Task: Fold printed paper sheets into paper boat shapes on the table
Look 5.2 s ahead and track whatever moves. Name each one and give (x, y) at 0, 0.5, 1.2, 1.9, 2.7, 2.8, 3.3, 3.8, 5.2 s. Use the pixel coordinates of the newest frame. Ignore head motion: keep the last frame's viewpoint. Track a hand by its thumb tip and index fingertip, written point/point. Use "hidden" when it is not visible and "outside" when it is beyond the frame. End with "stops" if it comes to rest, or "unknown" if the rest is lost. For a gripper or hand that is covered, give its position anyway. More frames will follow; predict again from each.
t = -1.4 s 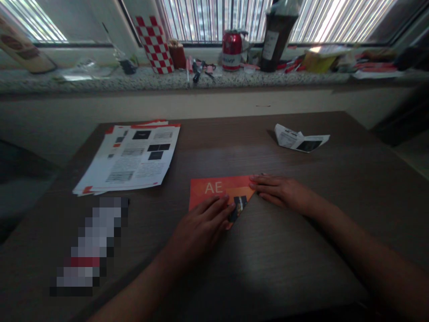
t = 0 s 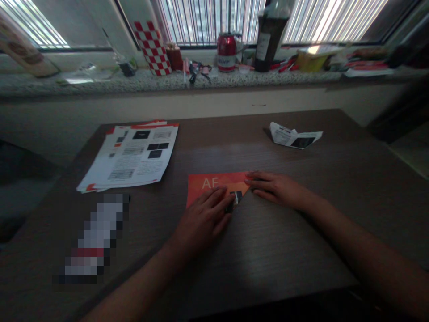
right hand: (256, 192)/(245, 184) (256, 195)/(243, 181) (256, 197)/(244, 184) (248, 219)/(232, 210) (261, 190)/(249, 179) (262, 190)/(249, 178) (250, 221)/(233, 204) (249, 220)/(233, 204) (255, 199)/(245, 178)

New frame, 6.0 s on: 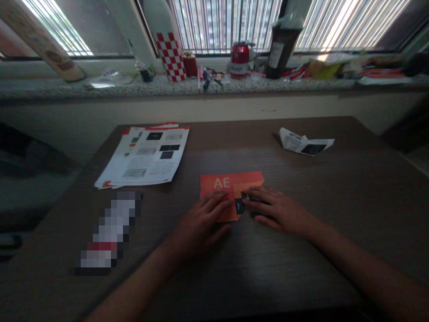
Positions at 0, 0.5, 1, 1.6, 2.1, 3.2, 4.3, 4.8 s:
left hand: (229, 226)/(235, 204) (213, 227)/(222, 219) (219, 205)/(222, 190) (227, 192)/(232, 183) (227, 200)/(230, 199) (233, 218)/(237, 198) (235, 212)/(238, 197) (236, 215)/(238, 197)
right hand: (256, 219)/(243, 204) (252, 222)/(238, 208) (253, 227)/(238, 212) (254, 232)/(238, 216) (253, 233)/(237, 218) (244, 212)/(234, 195) stops

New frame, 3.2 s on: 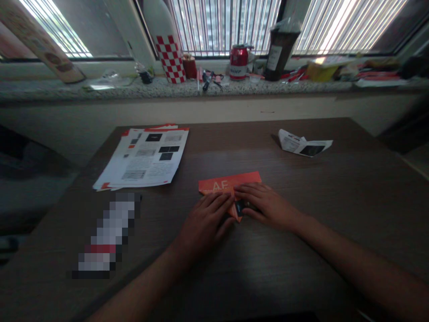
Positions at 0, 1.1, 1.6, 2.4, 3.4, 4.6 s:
left hand: (233, 220)/(237, 200) (235, 213)/(238, 198) (236, 216)/(238, 199) (228, 223)/(236, 205) (231, 246)/(242, 225) (216, 226)/(226, 210)
right hand: (244, 213)/(233, 196) (242, 213)/(233, 195) (243, 212)/(233, 196) (243, 212)/(232, 197) (243, 212)/(231, 197) (237, 220)/(229, 195)

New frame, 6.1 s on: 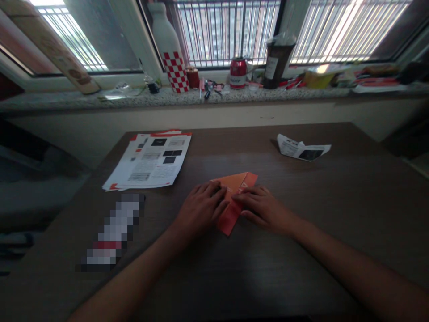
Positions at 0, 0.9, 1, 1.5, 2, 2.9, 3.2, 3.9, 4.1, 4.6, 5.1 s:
orange printed paper sheet: (231, 197) (234, 200) (233, 200) (234, 200) (234, 199) (235, 200) (234, 200) (236, 200) (238, 200) stops
left hand: (227, 201)/(227, 190) (231, 221)/(235, 197) (231, 219)/(236, 198) (229, 212)/(235, 199) (228, 214)/(236, 203) (225, 203)/(231, 194) (227, 201)/(230, 195) (232, 219)/(240, 199) (234, 215)/(241, 200) (236, 218)/(242, 200) (235, 219)/(239, 203)
right hand: (241, 215)/(232, 200) (247, 209)/(242, 202) (247, 211)/(241, 203) (248, 209)/(241, 203) (247, 209)/(239, 203) (246, 202)/(242, 196) (245, 198)/(243, 193) (247, 196)/(241, 189) (249, 196)/(241, 187) (248, 207)/(236, 198) (247, 209)/(236, 198)

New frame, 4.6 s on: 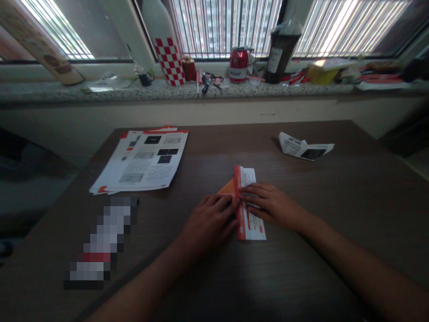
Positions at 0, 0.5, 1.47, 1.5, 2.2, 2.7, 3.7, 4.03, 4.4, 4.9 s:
right hand: (249, 209)/(237, 200) (249, 212)/(237, 200) (251, 210)/(238, 202) (251, 210)/(237, 202) (251, 204)/(240, 200) (246, 188)/(246, 189) (243, 186)/(243, 187) (240, 174)/(242, 177) (240, 167)/(240, 170) (244, 186)/(244, 186)

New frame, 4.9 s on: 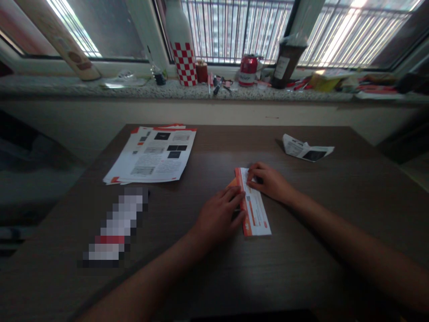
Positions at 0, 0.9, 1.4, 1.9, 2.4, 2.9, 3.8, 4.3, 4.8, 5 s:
right hand: (249, 182)/(249, 183) (251, 203)/(252, 203) (257, 229)/(255, 217) (261, 234)/(249, 214) (257, 207)/(254, 205) (250, 198)/(249, 199) (253, 215)/(253, 215) (258, 227)/(248, 216) (266, 247)/(248, 229) (267, 248)/(248, 232)

